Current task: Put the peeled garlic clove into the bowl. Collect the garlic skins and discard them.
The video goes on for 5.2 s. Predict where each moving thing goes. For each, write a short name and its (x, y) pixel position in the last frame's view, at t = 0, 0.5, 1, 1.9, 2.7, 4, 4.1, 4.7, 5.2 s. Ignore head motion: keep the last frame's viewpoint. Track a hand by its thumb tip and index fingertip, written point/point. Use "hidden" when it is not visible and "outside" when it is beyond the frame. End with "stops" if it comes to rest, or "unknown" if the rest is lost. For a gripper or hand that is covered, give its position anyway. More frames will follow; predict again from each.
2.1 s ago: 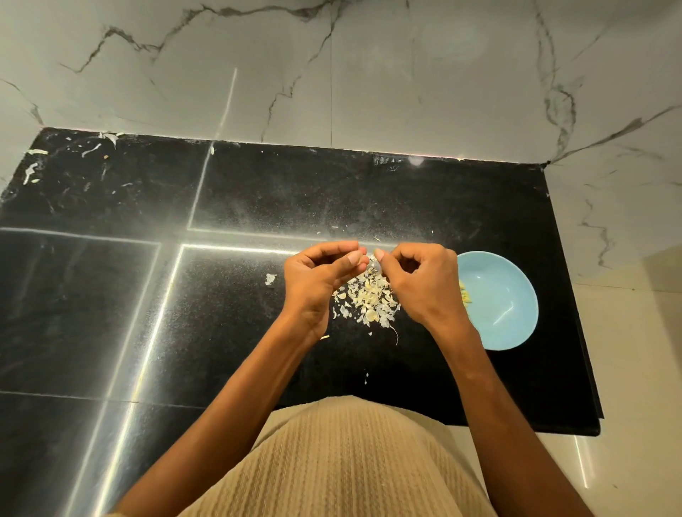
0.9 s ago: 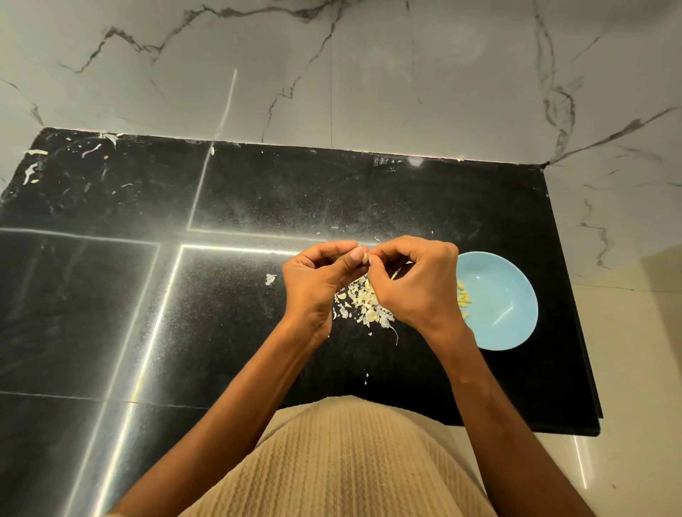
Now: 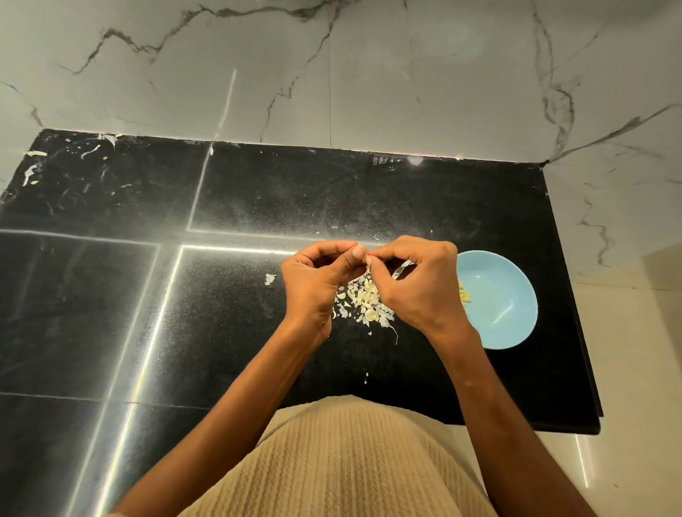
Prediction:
pile of garlic skins: (363, 298) (363, 298) (363, 298) (363, 298) (367, 280) (365, 289) stops
left hand: (363, 253)/(358, 249) (361, 253)/(357, 252) (370, 255)/(364, 252) (448, 312)/(458, 281) (377, 309)/(389, 275) (336, 328)/(326, 287) (342, 328)/(337, 289) (345, 331)/(334, 284) (347, 317)/(335, 274)
right hand: (370, 256)/(368, 257) (368, 260)/(366, 257) (383, 248)/(380, 254) (469, 299)/(471, 294) (408, 291)/(399, 273) (367, 316)/(379, 280) (368, 319)/(372, 290) (393, 301)/(377, 281) (395, 308)/(374, 284)

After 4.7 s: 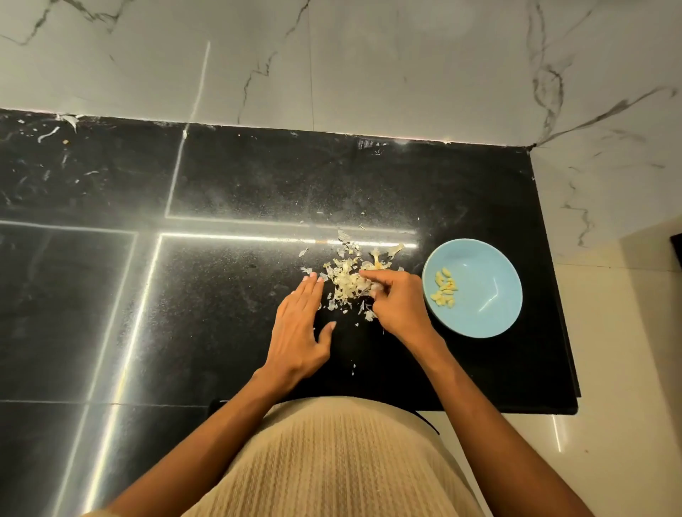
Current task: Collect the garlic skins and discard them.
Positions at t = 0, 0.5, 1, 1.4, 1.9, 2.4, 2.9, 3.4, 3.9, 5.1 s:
pile of garlic skins: (351, 279) (353, 282) (352, 281) (351, 279) (327, 274) (345, 283) (345, 285) (342, 288) (342, 291) (340, 307)
left hand: (331, 323)/(319, 276) (333, 308)/(320, 265) (313, 310)/(306, 275) (298, 314)/(282, 280) (313, 284)/(301, 254) (327, 249)/(313, 221) (331, 273)/(329, 246) (332, 225)/(320, 195) (321, 252)/(310, 218) (328, 298)/(325, 265)
right hand: (380, 291)/(363, 272) (382, 298)/(361, 275) (373, 328)/(377, 294) (362, 288)/(407, 260) (325, 286)/(342, 248) (372, 221)/(414, 207) (352, 260)/(349, 245) (336, 231)/(348, 204) (355, 254)/(366, 225) (342, 304)/(335, 282)

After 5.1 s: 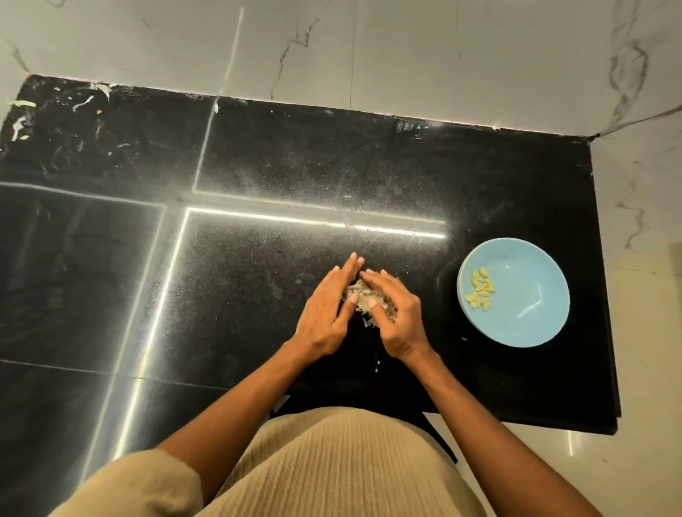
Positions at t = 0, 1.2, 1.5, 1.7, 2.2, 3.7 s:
pile of garlic skins: (368, 302) (365, 316) (366, 319) (370, 320) (371, 320) (365, 319)
left hand: (357, 292)/(355, 256) (350, 286)/(336, 246) (362, 296)/(357, 256) (363, 284)/(354, 243) (351, 295)/(345, 257) (360, 305)/(355, 265)
right hand: (370, 299)/(364, 274) (379, 305)/(403, 265) (378, 302)/(386, 269) (387, 288)/(407, 255) (399, 291)/(413, 259) (366, 316)/(386, 281)

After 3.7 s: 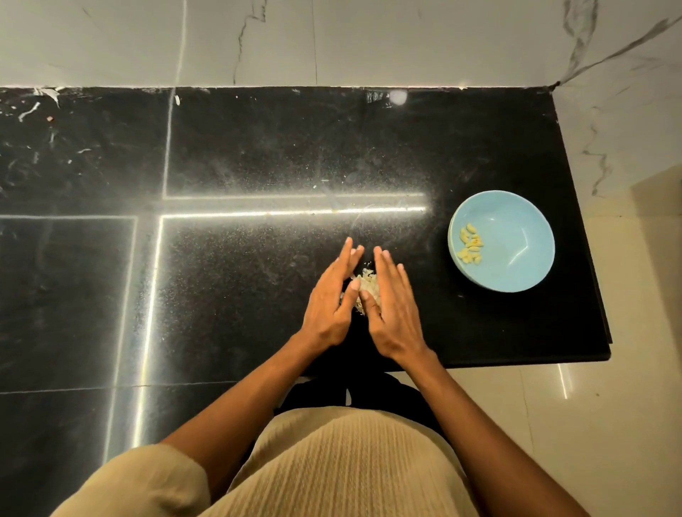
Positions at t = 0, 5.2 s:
pile of garlic skins: (365, 289) (660, 366)
left hand: (358, 275)/(347, 237) (668, 357)/(667, 333)

